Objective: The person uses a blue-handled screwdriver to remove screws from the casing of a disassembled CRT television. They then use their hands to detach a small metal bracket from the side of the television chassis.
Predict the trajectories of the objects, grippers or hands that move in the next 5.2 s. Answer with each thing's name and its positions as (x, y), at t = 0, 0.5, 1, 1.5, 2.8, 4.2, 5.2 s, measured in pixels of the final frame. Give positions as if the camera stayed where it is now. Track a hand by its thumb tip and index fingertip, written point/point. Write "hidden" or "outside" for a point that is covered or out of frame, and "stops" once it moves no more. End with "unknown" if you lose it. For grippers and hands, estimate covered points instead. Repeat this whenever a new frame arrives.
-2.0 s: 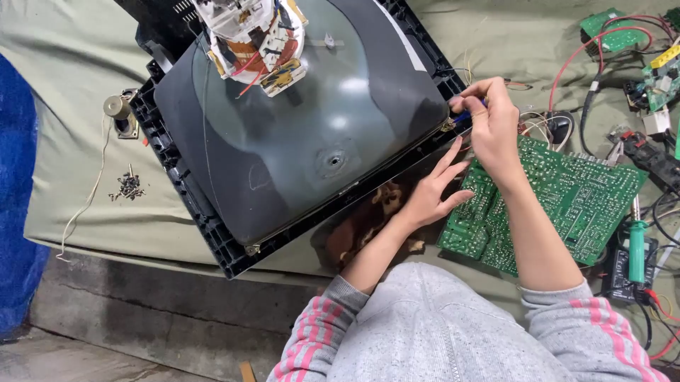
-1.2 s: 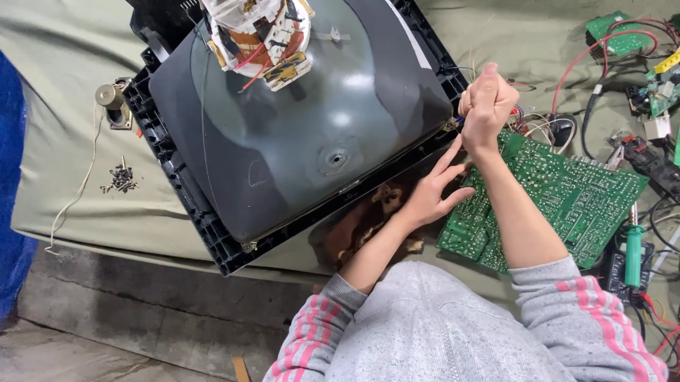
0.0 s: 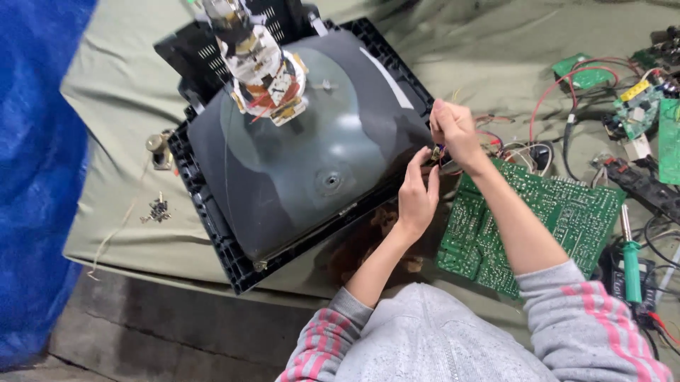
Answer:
left hand: (434, 169)/(426, 148) (449, 148)/(453, 133) (446, 152)/(447, 138) (443, 143)/(449, 137) (437, 153)/(445, 148) (447, 153)/(447, 141) (445, 152)/(445, 141)
right hand: (436, 99)/(437, 132) (470, 101)/(451, 117) (467, 92)/(446, 126) (431, 95)/(445, 131) (418, 115)/(435, 147) (447, 109)/(436, 126) (442, 111)/(432, 117)

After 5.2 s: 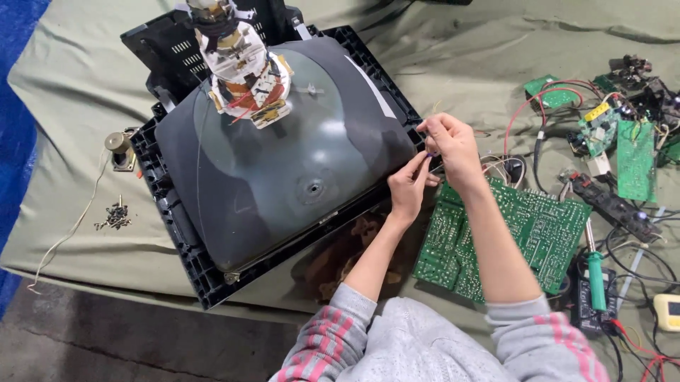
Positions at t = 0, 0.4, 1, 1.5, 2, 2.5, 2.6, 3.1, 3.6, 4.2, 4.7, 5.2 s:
blue-handled screwdriver: (429, 153) hidden hidden hidden hidden hidden hidden hidden (440, 153) (436, 158) (445, 158) (443, 146)
left hand: (430, 161)/(429, 150) (427, 161)/(426, 147) (425, 162)/(431, 151) (428, 162)/(436, 151) (426, 165)/(428, 173) (427, 158)/(429, 140) (425, 157)/(429, 143) (422, 164)/(429, 154) (430, 165)/(435, 156) (434, 162)/(432, 155) (443, 163)/(444, 154) (439, 160)/(440, 152)
right hand: (430, 119)/(419, 125) (427, 108)/(416, 124) (442, 131)/(422, 131) (443, 119)/(455, 155) (450, 125)/(433, 153) (424, 113)/(420, 137) (445, 119)/(428, 133) (425, 125)/(425, 160) (434, 158)/(451, 152) (432, 152)/(438, 147) (447, 156)/(445, 151) (441, 156)/(454, 133)

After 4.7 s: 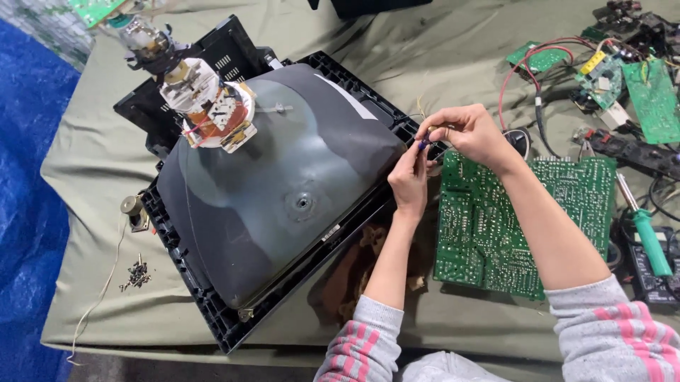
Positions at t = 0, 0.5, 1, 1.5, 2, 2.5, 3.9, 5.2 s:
blue-handled screwdriver: (424, 142) (419, 130) (435, 121) (420, 139) (418, 140) (413, 146) (410, 143) (413, 140)
left hand: (426, 148)/(425, 140) (422, 147)/(422, 139) (419, 160)/(417, 147) (465, 185)/(454, 163) (460, 183)/(449, 158) (453, 189)/(450, 170) (451, 186)/(447, 170) (459, 178)/(452, 163)
right hand: (422, 137)/(418, 133) (415, 138)/(423, 113) (448, 94)/(449, 94) (427, 117)/(431, 114) (427, 121)/(430, 117) (412, 130)/(417, 126) (411, 127)/(419, 129) (410, 118)/(430, 133)

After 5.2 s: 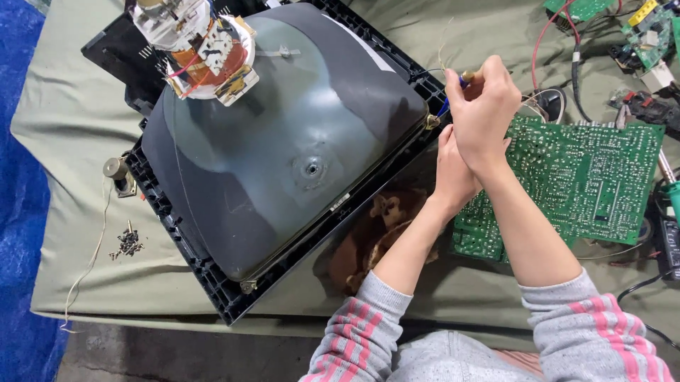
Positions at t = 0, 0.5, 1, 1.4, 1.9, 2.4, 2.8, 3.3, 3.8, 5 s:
left hand: (499, 145)/(492, 127) (494, 153)/(487, 134) (504, 146)/(490, 123) (479, 136)/(478, 124) (449, 118)/(441, 95) (451, 116)/(447, 101) (452, 114)/(446, 102) (455, 113)/(449, 104) (445, 110)/(444, 106) (449, 117)/(442, 105)
right hand: (450, 71)/(475, 89) (450, 69)/(472, 84) (454, 91)/(445, 91) (466, 72)/(461, 78) (463, 85)/(460, 82) (445, 80)/(463, 87) (443, 83)/(455, 86) (466, 96)/(459, 91) (443, 92)/(459, 82) (448, 87)/(462, 94)

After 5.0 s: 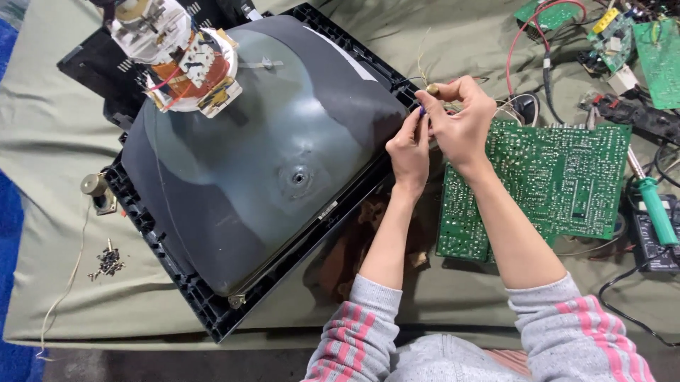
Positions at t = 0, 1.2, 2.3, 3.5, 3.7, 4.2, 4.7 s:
right hand: (421, 91)/(436, 98) (403, 99)/(422, 66) (411, 89)/(402, 101) (409, 93)/(423, 93) (414, 96)/(419, 90) (410, 105)/(417, 88) (417, 97)/(433, 96)

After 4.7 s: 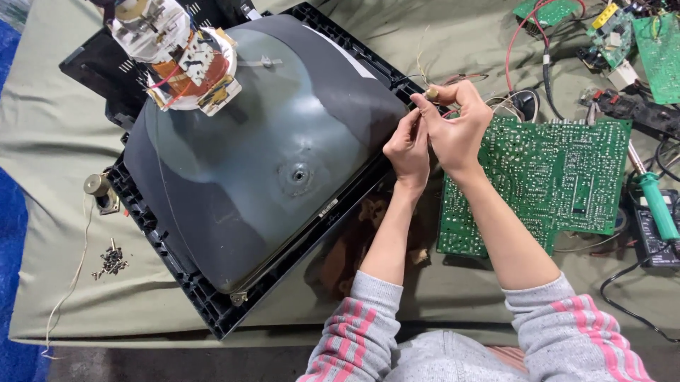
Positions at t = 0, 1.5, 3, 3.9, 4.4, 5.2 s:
right hand: (415, 94)/(431, 93) (444, 110)/(418, 109) (414, 98)/(429, 92) (419, 112)/(428, 88) (431, 103)/(424, 100) (446, 110)/(430, 101)

